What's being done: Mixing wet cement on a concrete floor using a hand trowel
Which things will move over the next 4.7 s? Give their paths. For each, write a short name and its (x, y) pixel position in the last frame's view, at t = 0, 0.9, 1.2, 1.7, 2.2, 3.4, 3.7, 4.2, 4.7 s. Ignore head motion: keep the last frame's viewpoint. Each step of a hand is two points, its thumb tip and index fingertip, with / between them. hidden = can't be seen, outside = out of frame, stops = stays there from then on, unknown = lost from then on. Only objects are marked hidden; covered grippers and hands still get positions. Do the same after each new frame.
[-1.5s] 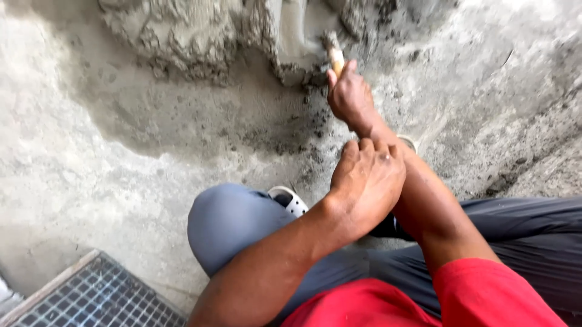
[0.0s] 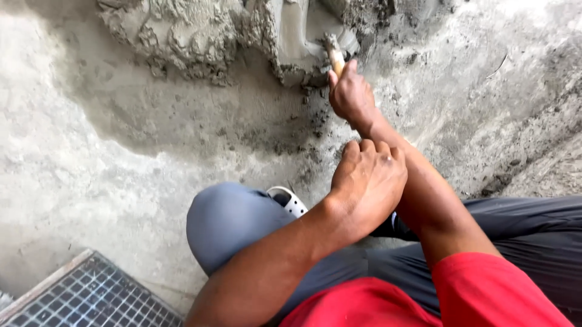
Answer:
wooden-handled metal trowel: (334, 51) (335, 51) (336, 36) (339, 42) (341, 53) (342, 41) (345, 43) (344, 51) (347, 44)
right hand: (334, 59)/(352, 60) (334, 62)/(350, 65) (335, 63)/(350, 66) (338, 61)/(353, 64) (341, 60)/(353, 67) (341, 62)/(357, 66) (343, 62)/(361, 58) stops

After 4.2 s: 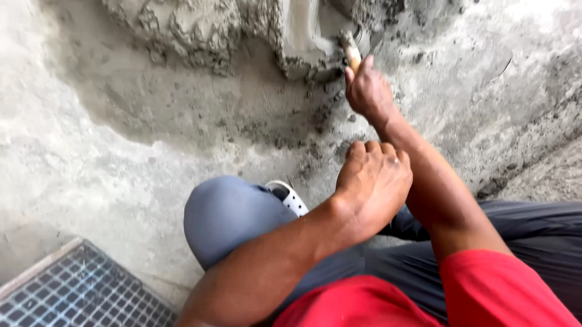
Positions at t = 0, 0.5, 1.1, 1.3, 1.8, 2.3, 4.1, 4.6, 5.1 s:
wooden-handled metal trowel: (350, 48) (354, 42) (353, 33) (356, 40) (385, 36) (404, 1) hidden hidden outside
left hand: (396, 159)/(389, 156) (396, 167)/(387, 159) (396, 166)/(388, 159) (395, 165)/(387, 160) (399, 168)/(392, 157) (402, 161)/(395, 155) (277, 192)/(269, 163) (275, 217)/(263, 189) (276, 225)/(269, 210)
right hand: (351, 57)/(364, 62) (352, 58)/(366, 62) (352, 56)/(366, 62) (356, 58)/(372, 63) (386, 51)/(406, 80) (401, 52)/(417, 35) unknown

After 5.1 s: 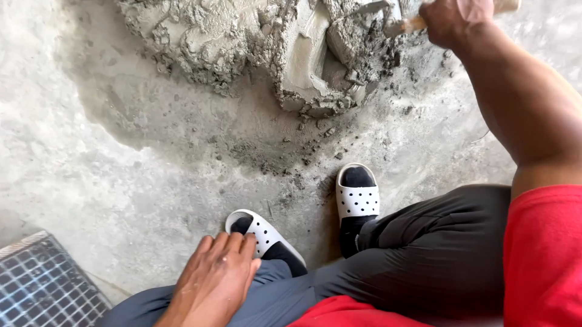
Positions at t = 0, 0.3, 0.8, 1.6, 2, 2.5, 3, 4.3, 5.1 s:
wooden-handled metal trowel: (405, 25) (386, 51) (365, 73) (340, 13) (348, 15) (380, 33) (370, 109) (347, 150) (325, 17)
left hand: (255, 262)/(249, 246) (249, 267)/(244, 246) (255, 268)/(247, 250) (245, 260)/(245, 246) (246, 259)/(248, 246) (241, 258)/(240, 243) (242, 258)/(240, 246) (246, 262)/(240, 253) (245, 261)/(240, 253)
right hand: (438, 25)/(437, 21) (407, 68)/(423, 70) (363, 104)/(369, 98) (338, 38)/(360, 44) (359, 33)/(376, 41) (386, 56)/(399, 39) (370, 132)/(376, 129) (362, 146)/(374, 142) (333, 60)/(334, 56)

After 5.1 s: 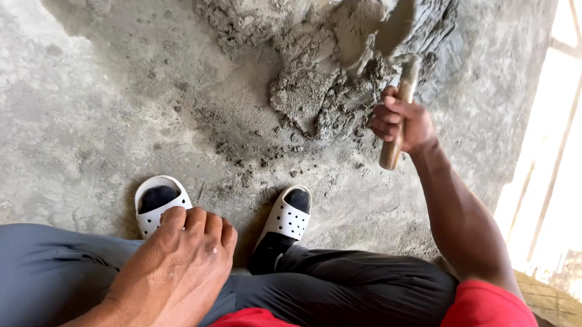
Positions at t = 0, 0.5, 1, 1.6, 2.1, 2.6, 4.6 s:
wooden-handled metal trowel: (407, 74) (331, 150) (388, 80) (317, 151) (326, 101) (419, 59) (322, 143)
left hand: (208, 250)/(205, 237) (208, 250)/(205, 237) (206, 246)/(204, 230) (214, 246)/(208, 232) (214, 246)/(209, 231) (221, 244)/(215, 230) (221, 244)/(215, 229)
right hand: (385, 109)/(390, 107) (346, 155)/(355, 163) (390, 94)/(386, 98) (327, 165)/(341, 165) (324, 119)/(336, 120) (414, 54)/(418, 76) (340, 156)/(348, 157)

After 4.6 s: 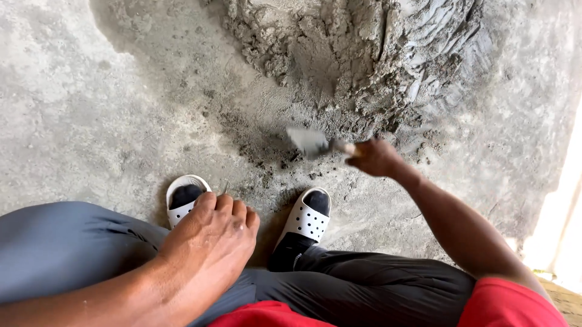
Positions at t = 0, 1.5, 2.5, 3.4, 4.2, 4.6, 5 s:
wooden-handled metal trowel: (335, 146) (383, 108) (423, 67) (316, 130) (416, 54) (347, 120) (372, 86)
right hand: (352, 159)/(360, 159) (393, 132)/(401, 124) (419, 89)/(431, 91) (329, 141)/(339, 141) (401, 52)/(398, 63) (360, 139)/(367, 142) (376, 105)/(385, 111)

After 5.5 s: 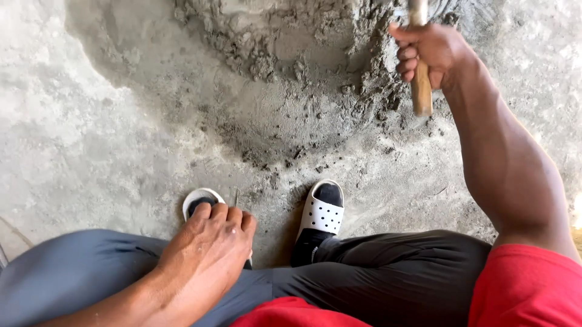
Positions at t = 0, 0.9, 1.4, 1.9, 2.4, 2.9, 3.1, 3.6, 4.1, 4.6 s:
wooden-handled metal trowel: (418, 32) (409, 83) (413, 101) (416, 117) (420, 133) (402, 107) (426, 75) (403, 33) (449, 90) (410, 96)
left hand: (237, 240)/(232, 225) (235, 244)/(231, 225) (245, 248)/(234, 224) (246, 254)/(238, 222) (244, 254)/(237, 224) (243, 258)/(235, 228) (244, 252)/(238, 227) (238, 243)/(232, 228) (243, 251)/(236, 225) (235, 247)/(235, 231)
right hand: (397, 31)/(399, 41) (411, 87)/(428, 103) outside unknown

